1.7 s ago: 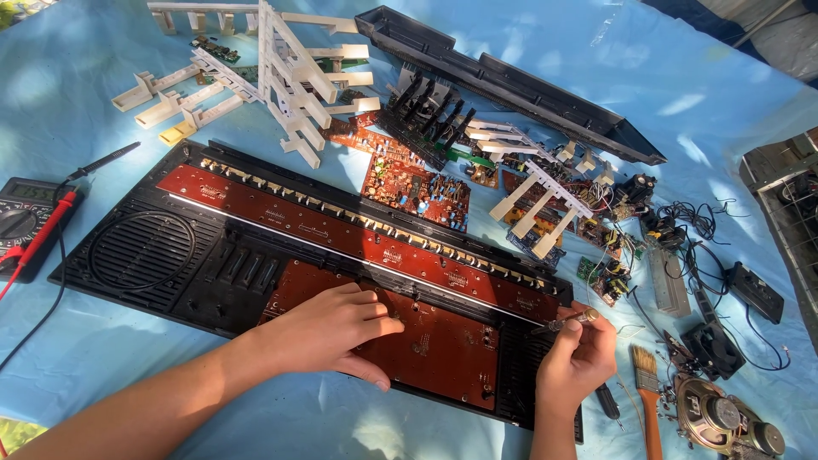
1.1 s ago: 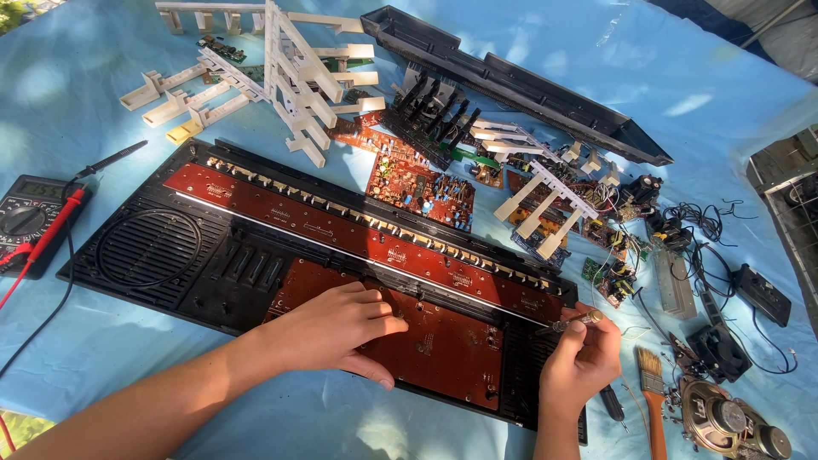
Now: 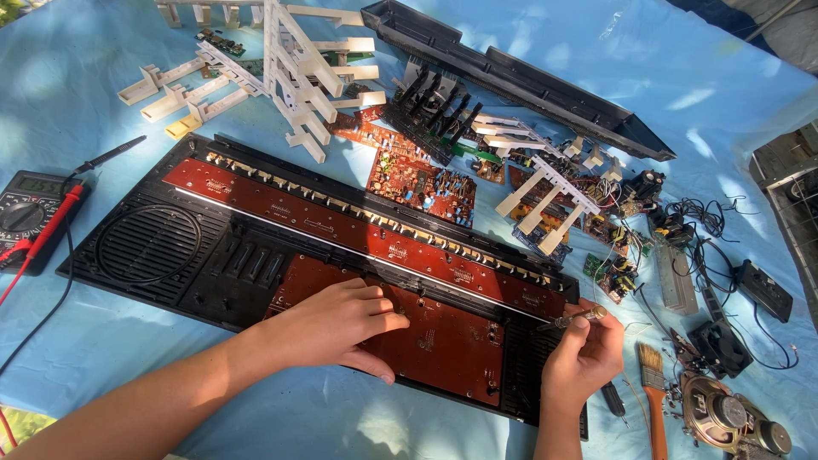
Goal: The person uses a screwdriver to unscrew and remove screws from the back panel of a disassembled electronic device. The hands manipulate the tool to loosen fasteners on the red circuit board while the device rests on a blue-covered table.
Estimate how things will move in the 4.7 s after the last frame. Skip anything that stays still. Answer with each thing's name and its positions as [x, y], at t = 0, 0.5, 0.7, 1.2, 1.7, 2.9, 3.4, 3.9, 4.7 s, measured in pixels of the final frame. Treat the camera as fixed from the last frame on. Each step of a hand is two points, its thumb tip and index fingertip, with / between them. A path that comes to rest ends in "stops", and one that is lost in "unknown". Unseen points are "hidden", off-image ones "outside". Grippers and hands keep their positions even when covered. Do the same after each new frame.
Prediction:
left hand: [390, 386]/[405, 323] [389, 387]/[403, 325] [389, 388]/[402, 327] [389, 387]/[404, 324] [390, 386]/[404, 323] [392, 375]/[406, 319] [394, 371]/[404, 321] [394, 366]/[403, 320] [395, 364]/[405, 321]
right hand: [585, 317]/[584, 310] [585, 317]/[585, 311] [587, 318]/[586, 311] [586, 317]/[585, 310] [586, 317]/[586, 310] [587, 319]/[586, 314] [586, 320]/[586, 313] [579, 315]/[586, 311] [570, 309]/[579, 308]

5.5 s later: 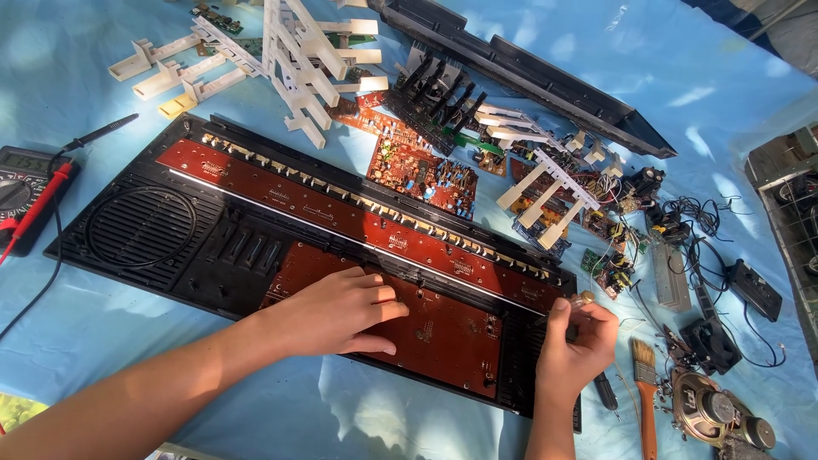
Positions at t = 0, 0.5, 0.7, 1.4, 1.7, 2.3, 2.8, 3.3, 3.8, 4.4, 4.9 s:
small screwdriver with brass cap: [576, 303] [578, 337] [576, 337] [569, 328] [583, 328] [577, 317] [592, 325] [594, 312] [585, 306] [583, 307] [573, 301]
left hand: [394, 353]/[402, 313] [393, 354]/[402, 313] [396, 355]/[401, 315] [374, 349]/[395, 305] [376, 353]/[394, 308] [378, 351]/[397, 309] [379, 350]/[397, 311] [379, 351]/[399, 309] [383, 353]/[402, 311] [385, 351]/[402, 315] [398, 351]/[396, 319]
right hand: [564, 304]/[578, 310] [564, 300]/[567, 304] [557, 299]/[558, 300] [546, 307]/[544, 328] [599, 341]/[536, 320] [564, 300]/[553, 300] [598, 323]/[569, 296] [598, 319]/[566, 296] [589, 312]/[558, 294] [587, 311]/[576, 288] [572, 304]/[574, 299]

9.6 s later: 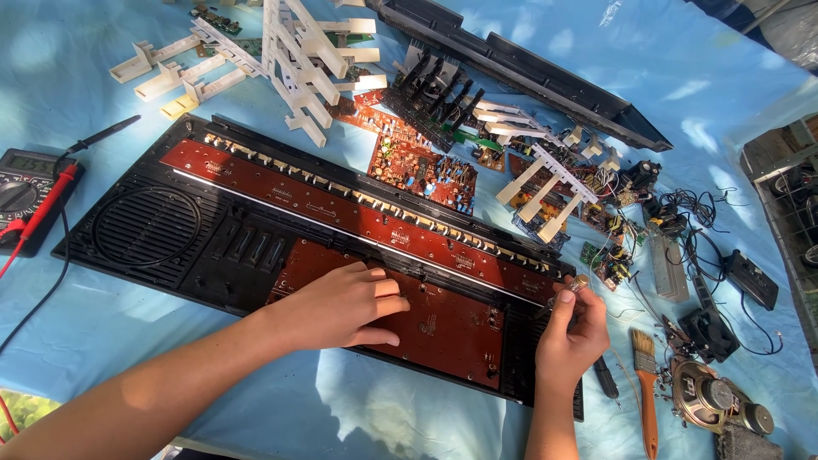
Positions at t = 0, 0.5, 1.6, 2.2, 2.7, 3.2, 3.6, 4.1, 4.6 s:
left hand: [397, 344]/[403, 309] [398, 345]/[401, 309] [397, 342]/[402, 310] [397, 341]/[402, 309] [397, 343]/[401, 310] [398, 338]/[412, 302] [370, 300]/[366, 314] [387, 297]/[384, 311] [412, 327]/[360, 323]

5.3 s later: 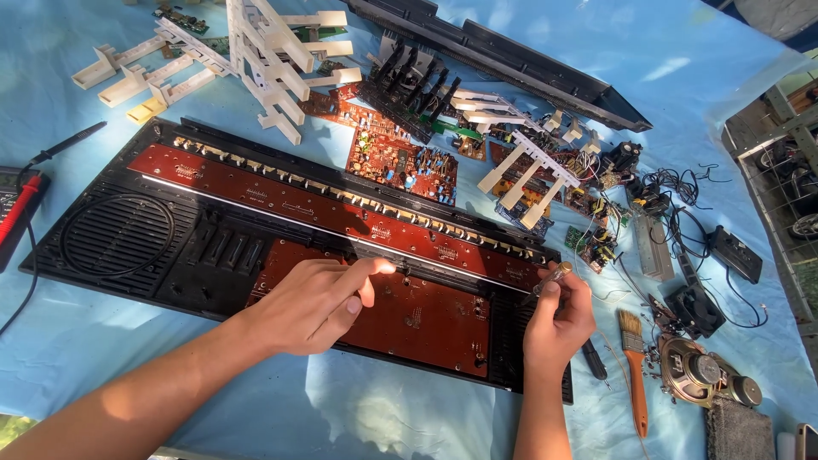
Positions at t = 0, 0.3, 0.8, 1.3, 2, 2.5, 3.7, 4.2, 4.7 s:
left hand: [355, 296]/[388, 269] [382, 304]/[353, 316] [349, 290]/[379, 236] [345, 306]/[372, 230] [365, 319]/[396, 258] [368, 380]/[396, 335] unknown

